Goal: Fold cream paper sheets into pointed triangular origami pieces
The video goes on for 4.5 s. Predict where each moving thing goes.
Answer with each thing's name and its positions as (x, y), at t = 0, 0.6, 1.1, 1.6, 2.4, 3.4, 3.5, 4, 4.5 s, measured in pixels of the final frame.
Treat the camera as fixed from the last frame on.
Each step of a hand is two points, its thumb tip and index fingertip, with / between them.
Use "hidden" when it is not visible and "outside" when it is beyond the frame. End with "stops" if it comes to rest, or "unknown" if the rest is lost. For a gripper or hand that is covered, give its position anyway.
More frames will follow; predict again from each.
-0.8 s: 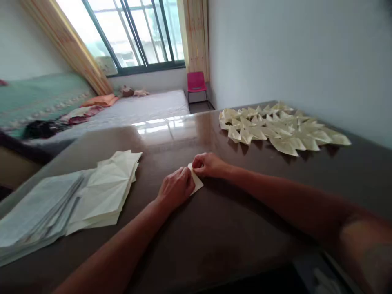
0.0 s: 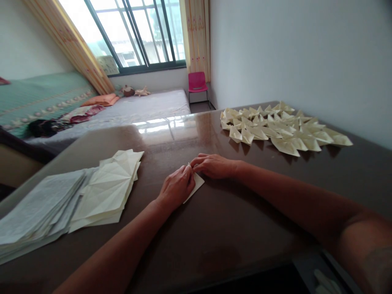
cream paper origami boat: (195, 182) (194, 183) (198, 186) (197, 186) (191, 190) (190, 184) (190, 184) (193, 182) (193, 173)
left hand: (192, 176)/(192, 178) (192, 177)/(193, 175) (190, 173)/(188, 170) (182, 176)/(183, 173) (181, 177)/(183, 173) (184, 169)/(181, 167) (184, 168)/(180, 166) (183, 166)/(184, 169) (181, 161)/(184, 163)
right hand: (201, 171)/(190, 176) (195, 172)/(191, 173) (194, 178)/(189, 173) (192, 180)/(192, 171) (188, 176)/(183, 168) (185, 168)/(183, 168) (185, 168)/(181, 168) (185, 168)/(187, 172) (186, 159)/(192, 169)

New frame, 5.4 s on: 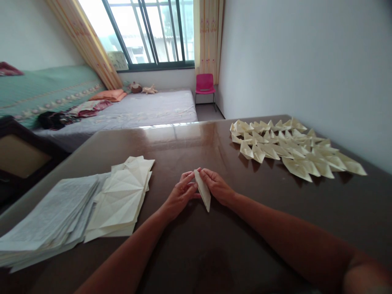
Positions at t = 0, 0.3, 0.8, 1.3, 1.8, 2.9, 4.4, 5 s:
left hand: (200, 185)/(203, 171) (198, 184)/(199, 173) (193, 184)/(195, 173) (191, 190)/(198, 190) (198, 190)/(201, 178) (196, 193)/(197, 194) (192, 182)/(194, 180) (194, 194)/(196, 184)
right hand: (199, 173)/(198, 181) (196, 177)/(191, 176) (200, 182)/(192, 182) (210, 180)/(205, 182) (211, 180)/(205, 184) (208, 187)/(200, 188) (201, 177)/(202, 178) (207, 187)/(203, 184)

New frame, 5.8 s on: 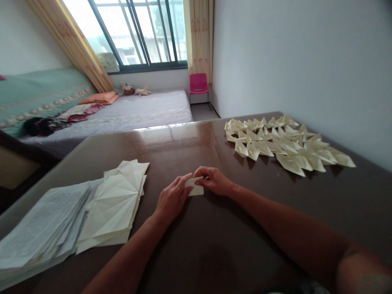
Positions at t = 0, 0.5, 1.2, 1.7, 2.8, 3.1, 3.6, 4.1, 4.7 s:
cream paper origami boat: (195, 186) (191, 179) (194, 181) (193, 181) (191, 182) (192, 180) (190, 184) (191, 182) (194, 193)

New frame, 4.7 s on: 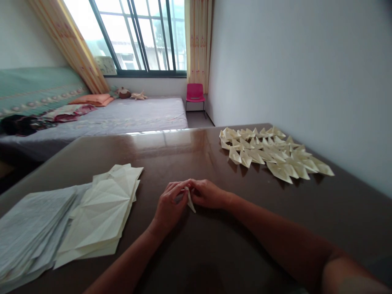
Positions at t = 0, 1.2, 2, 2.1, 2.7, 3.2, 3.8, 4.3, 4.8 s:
left hand: (188, 191)/(191, 181) (186, 194)/(189, 176) (185, 197)/(189, 199) (184, 200)/(191, 202) (185, 205)/(192, 192) (187, 209)/(193, 196) (184, 208)/(191, 198) (190, 202)/(188, 184) (186, 192)/(187, 190)
right hand: (191, 196)/(187, 192) (189, 195)/(182, 188) (198, 193)/(196, 195) (199, 194)/(196, 195) (196, 197)/(189, 190) (195, 202)/(189, 193) (197, 204)/(191, 198) (194, 196)/(191, 186) (189, 192)/(189, 191)

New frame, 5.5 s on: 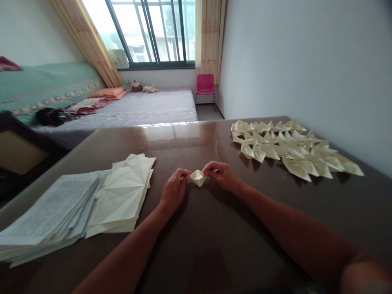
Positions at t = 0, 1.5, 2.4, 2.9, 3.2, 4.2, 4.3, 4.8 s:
left hand: (188, 176)/(189, 177) (191, 175)/(186, 178) (196, 180)/(191, 174) (194, 178)/(193, 177) (195, 178)/(193, 178) (186, 180)/(185, 180) (186, 179)/(186, 178) (191, 181)/(196, 183)
right hand: (205, 172)/(204, 174) (209, 164)/(210, 166) (202, 180)/(200, 172) (202, 178)/(206, 175) (203, 179)/(205, 173) (211, 178)/(210, 172) (211, 177)/(211, 173) (208, 177)/(205, 177)

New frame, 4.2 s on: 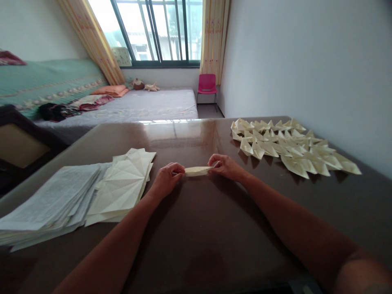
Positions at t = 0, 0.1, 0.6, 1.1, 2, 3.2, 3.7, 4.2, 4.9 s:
cream paper origami boat: (197, 171) (197, 170) (197, 172) (197, 167) (308, 172) hidden hidden hidden hidden
creased cream paper sheet: (131, 164) (131, 164) (131, 164) (131, 164) (131, 164) (131, 164) hidden hidden (212, 169)
left hand: (185, 174)/(184, 174) (184, 173)/(184, 172) (190, 175)/(195, 177) (188, 175)/(191, 161) (188, 173)/(191, 166) (145, 186)/(133, 170) unknown
right hand: (210, 173)/(209, 167) (210, 172)/(210, 168) (206, 172)/(204, 172) (209, 168)/(206, 167) (293, 173)/(292, 171) (274, 215)/(266, 200) (276, 216)/(267, 201) (277, 217)/(267, 202) (240, 183)/(234, 174)

